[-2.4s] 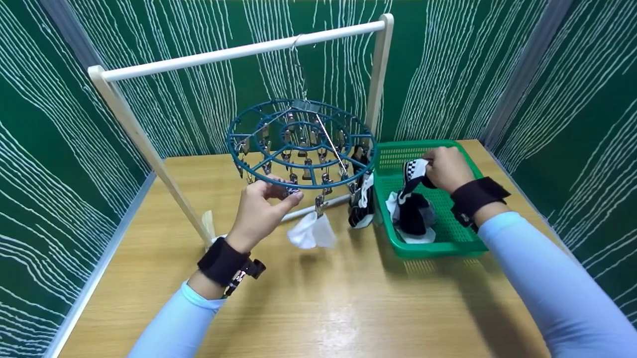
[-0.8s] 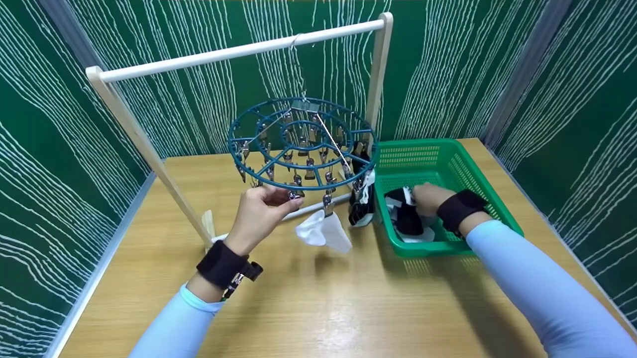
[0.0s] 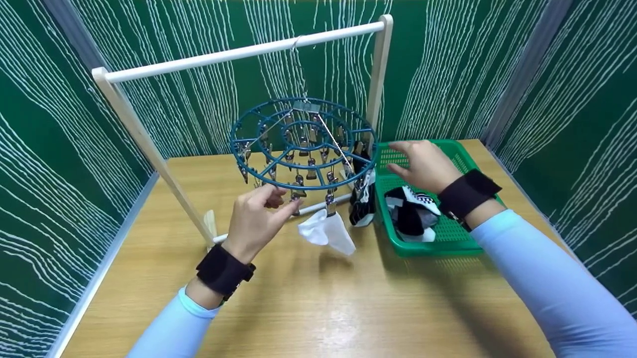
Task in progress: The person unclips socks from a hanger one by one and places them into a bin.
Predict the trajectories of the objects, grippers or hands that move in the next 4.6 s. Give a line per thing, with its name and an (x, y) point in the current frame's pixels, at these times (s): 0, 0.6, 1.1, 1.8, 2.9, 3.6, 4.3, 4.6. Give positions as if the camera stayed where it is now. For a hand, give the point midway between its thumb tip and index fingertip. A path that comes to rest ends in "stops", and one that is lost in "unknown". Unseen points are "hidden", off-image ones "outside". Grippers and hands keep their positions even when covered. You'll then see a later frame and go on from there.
left hand: (305, 200) (315, 186) (299, 180) (290, 185) (323, 197) stops
right hand: (400, 155) (385, 149) (384, 150) (381, 155) (381, 157) (386, 164) (368, 217) (354, 226)

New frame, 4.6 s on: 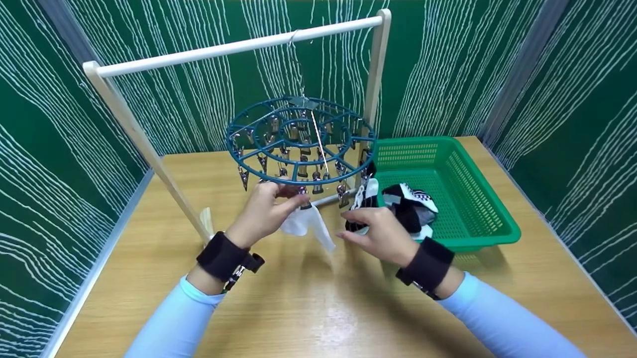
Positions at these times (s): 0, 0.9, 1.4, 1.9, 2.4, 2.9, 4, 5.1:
white sock: (310, 223) (305, 227) (303, 229) (302, 233) (330, 243) (364, 231) (433, 169) (403, 194)
right hand: (352, 224) (329, 226) (330, 226) (331, 227) (346, 221) (373, 207) (448, 149) (418, 195)

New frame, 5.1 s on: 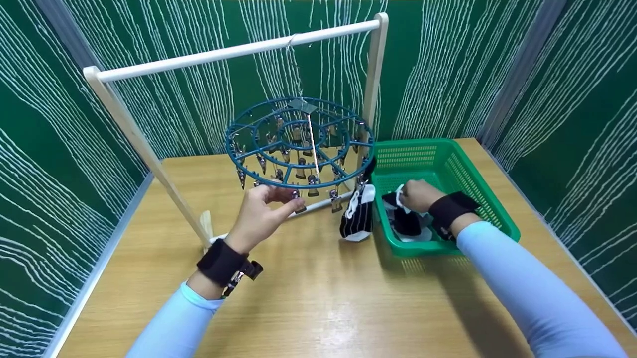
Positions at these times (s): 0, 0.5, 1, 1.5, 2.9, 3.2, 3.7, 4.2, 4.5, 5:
left hand: (313, 197) (313, 197) (313, 198) (311, 198) (319, 185) (309, 180) (288, 176) (272, 170) (265, 166) (260, 165)
right hand: (418, 197) (414, 207) (404, 185) (397, 158) (381, 148) (379, 149) (373, 157) (378, 151) (378, 152) (377, 156)

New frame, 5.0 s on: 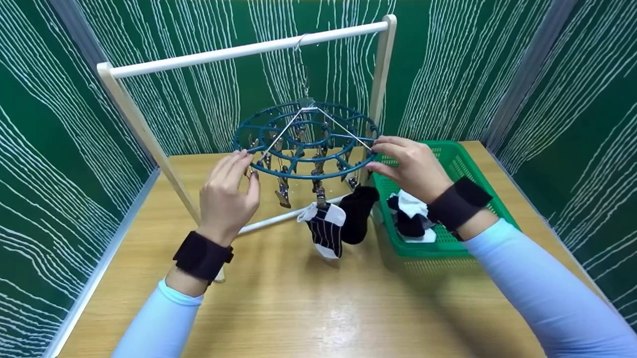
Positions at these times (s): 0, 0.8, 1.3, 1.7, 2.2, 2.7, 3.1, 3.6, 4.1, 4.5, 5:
black sock with white stripes: (324, 229) (324, 229) (324, 229) (324, 229) (324, 229) (324, 229) (328, 232) (330, 233) (332, 239) (344, 238) (375, 210)
left hand: (266, 164) (328, 193) (337, 195) (336, 197) (335, 197) stops
right hand: (382, 157) (381, 158) (380, 159) (380, 161) (384, 171) (366, 215) (351, 227) (349, 231) (351, 238) (361, 232) (393, 202)

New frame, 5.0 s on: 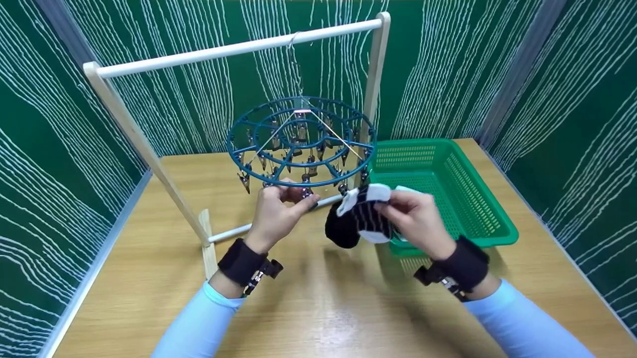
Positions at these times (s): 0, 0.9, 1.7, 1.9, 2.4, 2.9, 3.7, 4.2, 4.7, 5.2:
black sock with white stripes: (370, 212) (419, 159) (404, 176) (399, 184) (397, 193) (419, 204) stops
left hand: (327, 195) (325, 195) (327, 197) (326, 197) (326, 197) (323, 197) (320, 197) (313, 200) (310, 191) (310, 177)
right hand: (388, 202) (438, 148) (429, 174) (426, 187) (423, 201) (410, 164) (383, 148) (385, 147) (386, 150) (382, 153)

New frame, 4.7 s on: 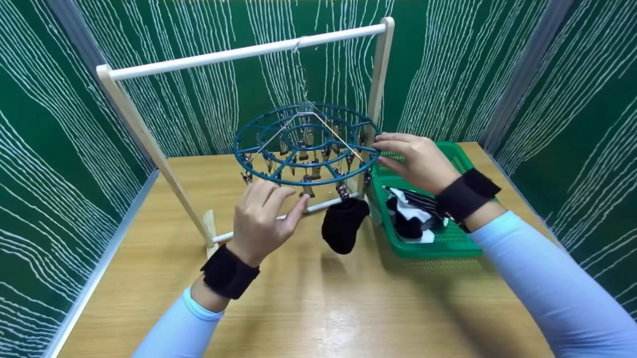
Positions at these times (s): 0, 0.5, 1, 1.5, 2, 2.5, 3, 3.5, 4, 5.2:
plain black sock: (342, 225) (342, 225) (342, 225) (342, 225) (342, 225) (342, 225) (342, 225) (342, 225) (342, 225) (316, 226)
left hand: (314, 192) (314, 178) (294, 175) (282, 170) (301, 187) (320, 191) (322, 195) stops
right hand: (389, 152) (384, 156) (379, 159) (376, 160) (373, 161) (373, 162) (373, 163) (379, 166) (377, 189) (335, 226)

